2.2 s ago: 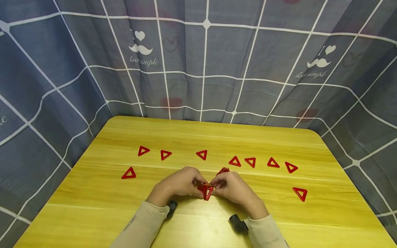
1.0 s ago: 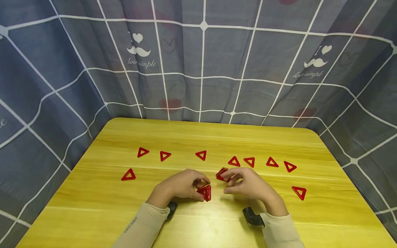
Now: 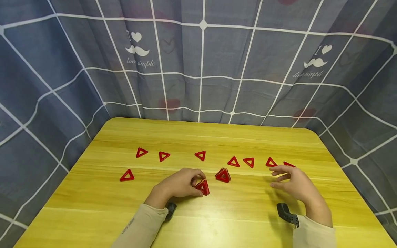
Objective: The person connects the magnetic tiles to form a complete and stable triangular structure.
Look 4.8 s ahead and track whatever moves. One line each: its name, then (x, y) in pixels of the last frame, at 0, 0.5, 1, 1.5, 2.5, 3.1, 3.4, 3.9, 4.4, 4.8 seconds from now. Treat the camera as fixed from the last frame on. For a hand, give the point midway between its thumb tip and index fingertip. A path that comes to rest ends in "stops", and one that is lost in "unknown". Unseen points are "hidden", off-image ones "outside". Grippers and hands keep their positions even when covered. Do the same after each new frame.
red triangular magnetic tile: (299, 193) (299, 193) (299, 193) (293, 194) (257, 178) (237, 179) (230, 180) (219, 185) (214, 184) (214, 183)
right hand: (270, 180) (287, 185) (295, 191) (287, 192) (256, 178) (236, 181) (229, 182) (218, 188) (211, 189) (209, 187)

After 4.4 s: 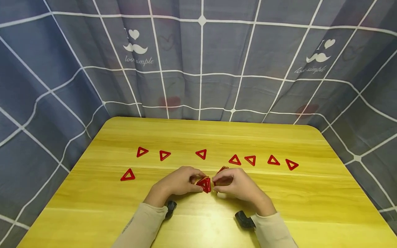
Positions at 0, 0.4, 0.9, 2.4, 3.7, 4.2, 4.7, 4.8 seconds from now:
red magnetic tile pyramid: (205, 184) (205, 184) (204, 183) (207, 181) (211, 177) (215, 175) stops
red triangular magnetic tile: (128, 175) (128, 175) (128, 175) (128, 175) (128, 175) (129, 175) (141, 173) (148, 172)
left hand: (204, 186) (204, 186) (205, 186) (202, 184) (134, 175) (128, 175) (141, 174) (147, 173)
right hand: (212, 188) (210, 186) (208, 185) (208, 180) (212, 176) (216, 174) stops

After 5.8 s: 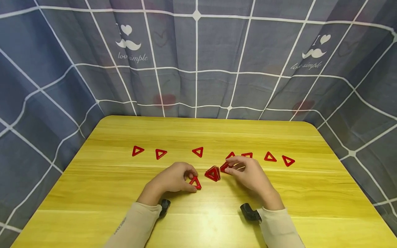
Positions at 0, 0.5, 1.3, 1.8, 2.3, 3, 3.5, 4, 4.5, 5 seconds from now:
red triangular magnetic tile: (195, 183) (200, 185) (200, 188) (200, 188) (201, 189) stops
red triangular magnetic tile: (247, 156) (247, 156) (247, 156) (247, 156) (247, 156) (247, 157) (249, 160) (227, 182) (214, 190) (210, 191)
left hand: (195, 186) (200, 189) (197, 189) (197, 190) (198, 191) (198, 191) stops
right hand: (225, 168) (232, 166) (257, 162) (253, 159) (244, 157) (244, 159) (246, 162) (225, 183) (213, 191) (209, 192)

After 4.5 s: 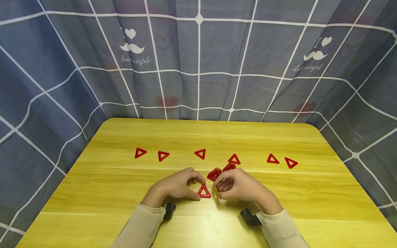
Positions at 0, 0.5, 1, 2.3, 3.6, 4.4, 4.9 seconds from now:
red triangular magnetic tile: (218, 192) (214, 192) (211, 190) stops
red triangular magnetic tile: (163, 156) (163, 156) (163, 156) (163, 156) (167, 160) (195, 182) (202, 189)
left hand: (201, 194) (203, 195) (202, 194) (167, 157) (169, 164) (196, 186) (201, 194)
right hand: (216, 193) (212, 194) (209, 192) (206, 195) (206, 195) (206, 194) (207, 197)

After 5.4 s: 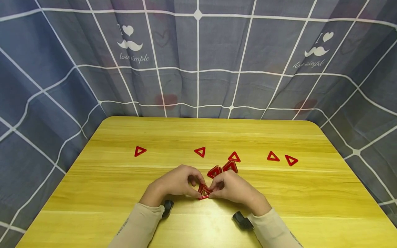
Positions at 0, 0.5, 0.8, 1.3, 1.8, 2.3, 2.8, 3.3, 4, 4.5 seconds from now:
red triangular magnetic tile: (291, 160) (291, 160) (291, 160) (291, 160) (291, 160) (291, 160) (291, 160) (291, 160) (289, 161) (273, 160)
right hand: (208, 198) (208, 197) (208, 198) (209, 197) (230, 179) (264, 162) (286, 158) (289, 159) (284, 164) (270, 160)

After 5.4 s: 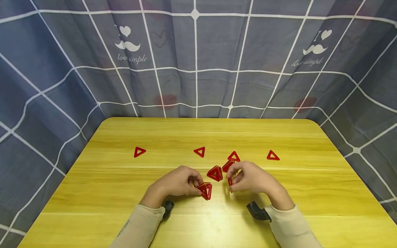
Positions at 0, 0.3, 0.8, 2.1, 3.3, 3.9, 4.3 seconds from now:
red triangular magnetic tile: (206, 192) (206, 192) (207, 193) (197, 175) stops
red triangular magnetic tile: (230, 183) (221, 191) (213, 191) hidden hidden hidden hidden
left hand: (200, 193) (200, 194) (200, 195) (191, 177) (145, 149) (136, 151) (137, 152)
right hand: (229, 187) (219, 195) (212, 194) (224, 179) (230, 168) stops

